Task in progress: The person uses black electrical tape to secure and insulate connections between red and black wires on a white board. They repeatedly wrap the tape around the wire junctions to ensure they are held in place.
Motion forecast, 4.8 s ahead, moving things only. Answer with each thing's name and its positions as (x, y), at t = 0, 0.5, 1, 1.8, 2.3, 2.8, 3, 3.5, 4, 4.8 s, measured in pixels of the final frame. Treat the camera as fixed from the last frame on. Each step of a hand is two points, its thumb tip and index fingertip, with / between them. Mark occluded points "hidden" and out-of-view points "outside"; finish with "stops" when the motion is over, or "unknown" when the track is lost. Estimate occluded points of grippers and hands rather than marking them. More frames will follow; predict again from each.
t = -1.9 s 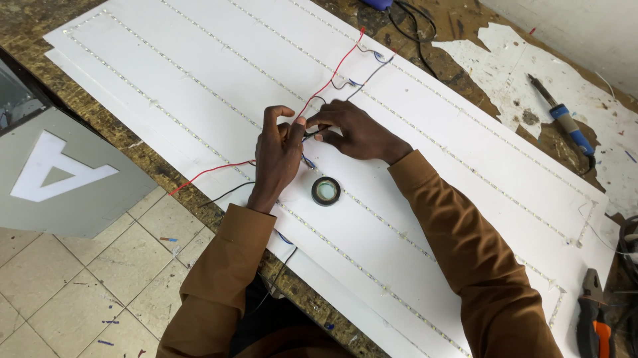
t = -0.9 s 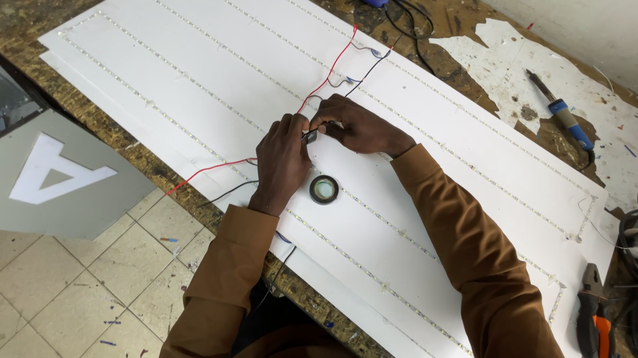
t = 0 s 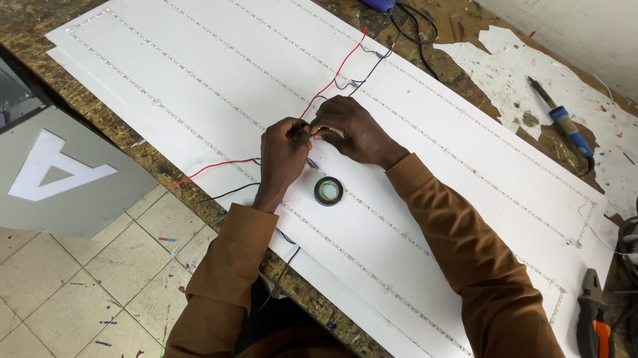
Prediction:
black wire: (315, 130) (314, 132) (311, 137) (334, 140) (323, 139) (324, 134) stops
strip of black tape: (307, 131) (311, 137) (308, 141) (332, 149) (320, 141) (324, 137) (325, 135) (314, 134) stops
left hand: (305, 132)/(313, 131) (300, 142)/(305, 117) (301, 139)/(308, 139) (317, 151)/(324, 150) (312, 149)/(320, 146) (312, 151)/(322, 135) (315, 155)/(326, 140) (309, 141)/(319, 135) (306, 146)/(315, 141) (310, 139)/(316, 137)
right hand: (313, 138)/(311, 133) (316, 136)/(316, 134) (314, 138)/(311, 135) (331, 120)/(316, 111) (325, 134)/(320, 136) (324, 131)/(315, 136) (327, 131)/(314, 123) (320, 135)/(316, 122) (316, 120)/(319, 130) (335, 140)/(316, 121)

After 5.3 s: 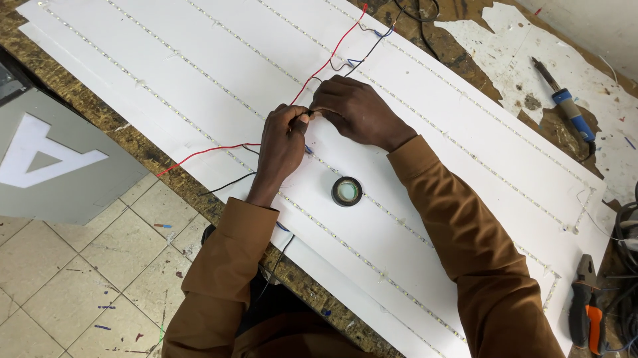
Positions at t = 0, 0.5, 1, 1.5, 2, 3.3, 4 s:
roll of black electrical tape: (347, 191) (347, 191) (347, 191) (347, 191) (347, 191) (347, 191) (410, 105)
black wire: (310, 112) (310, 111) (318, 109) (316, 114) (319, 112) (308, 117) (326, 117)
left hand: (302, 117)/(314, 118) (304, 129)/(312, 119) (310, 119)/(316, 111) (311, 128)/(314, 124) (306, 123)/(312, 119) (308, 121)/(310, 118) (422, 113)/(412, 92)
right hand: (319, 113)/(313, 112) (315, 107)/(313, 109) (319, 106)/(307, 109) (319, 109)/(319, 115) (315, 111)/(322, 116) (350, 195)/(327, 171) (409, 108)/(408, 97)

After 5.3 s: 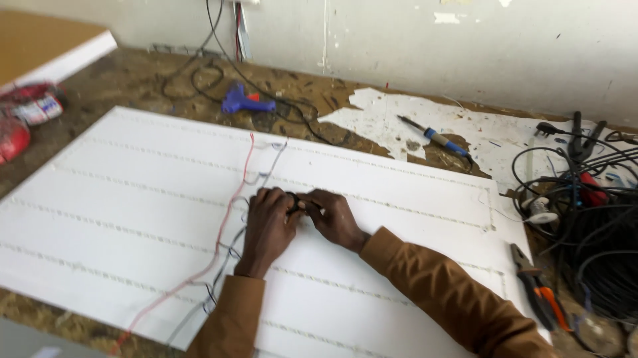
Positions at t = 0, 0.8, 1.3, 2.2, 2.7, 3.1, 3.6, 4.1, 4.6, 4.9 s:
roll of black electrical tape: (293, 202) (278, 253) (246, 259) (211, 248) (210, 268) (191, 274) (193, 269) (200, 251) (256, 268) (267, 267)
strip of black tape: hidden (283, 232) (271, 234) (218, 287) (229, 276) (210, 315) (222, 296) (229, 282) (269, 271) (293, 279)
left hand: (298, 214)/(290, 213) (291, 264)/(279, 265) (235, 260)/(240, 249) (223, 238)/(223, 242) (218, 256)/(223, 257) (194, 265)/(203, 260) (208, 267)/(209, 257) (203, 238)/(212, 242) (252, 261)/(250, 260) (260, 272)/(259, 252)
right hand: (306, 204)/(296, 196) (285, 223)/(287, 222) (292, 221)/(289, 223) (295, 201)/(274, 205) (229, 277)/(228, 275) (204, 305)/(198, 299) (202, 281)/(199, 296) (226, 262)/(217, 273) (249, 257)/(247, 271) (270, 252)/(258, 254)

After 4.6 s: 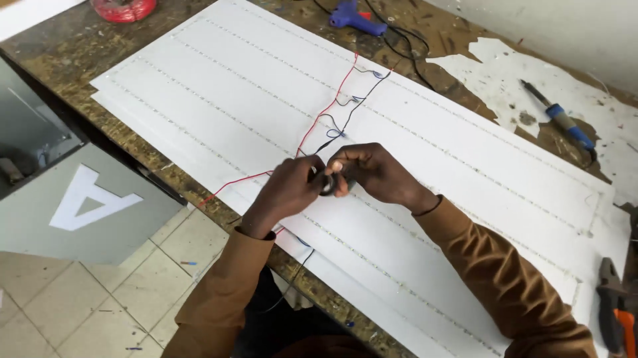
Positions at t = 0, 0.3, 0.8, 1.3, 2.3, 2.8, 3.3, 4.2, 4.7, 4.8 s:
roll of black electrical tape: (327, 183) (336, 186) (345, 180) stops
black wire: (324, 146) (324, 146) (324, 146) (324, 146) (324, 146) (341, 128) stops
strip of black tape: (348, 185) (365, 202) (395, 193) (358, 184) (350, 196) (372, 153) (367, 154) (367, 156) (363, 139) (363, 137)
left hand: (328, 174)/(324, 174) (332, 187)/(334, 169) (339, 169)/(336, 163) (350, 178)/(356, 176) (322, 180)/(328, 183) (339, 135)/(336, 137) (337, 139)/(338, 137) (338, 132)/(342, 128) (332, 136)/(338, 135) (334, 137)/(339, 136)
right hand: (335, 166)/(328, 178) (352, 170)/(339, 169) (369, 165)/(352, 150) (351, 181)/(342, 144) (345, 182)/(335, 183) (359, 131)/(354, 135) (345, 129)/(341, 134) (347, 129)/(341, 135) (350, 125)/(346, 131) (349, 122)/(345, 128)

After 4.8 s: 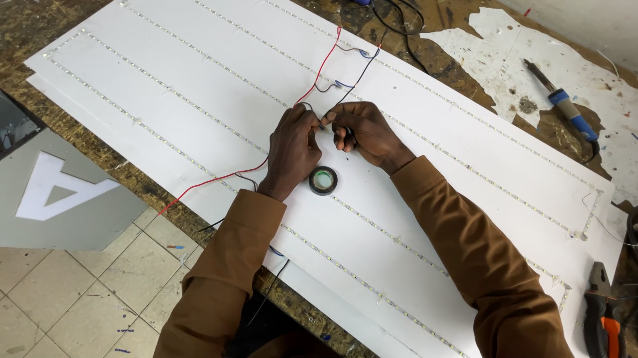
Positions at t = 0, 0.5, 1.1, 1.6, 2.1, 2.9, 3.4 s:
black wire: (322, 121) (324, 119) (326, 125) (324, 113) (319, 108) (320, 113) (321, 114)
strip of black tape: (345, 132) (336, 123) (301, 104) (298, 105) (319, 119) (324, 129) (327, 120)
left hand: (313, 131)/(319, 130) (318, 134)/(321, 136) (318, 138)/(323, 135) (318, 120)/(324, 116) (311, 117)/(323, 120) (315, 120)/(327, 118) (315, 123)/(326, 127)
right hand: (329, 115)/(325, 122) (321, 109)/(317, 116) (341, 71)/(315, 101) (341, 118)/(325, 95) (321, 124)/(315, 93) (332, 119)/(318, 113) (325, 110)/(319, 113)

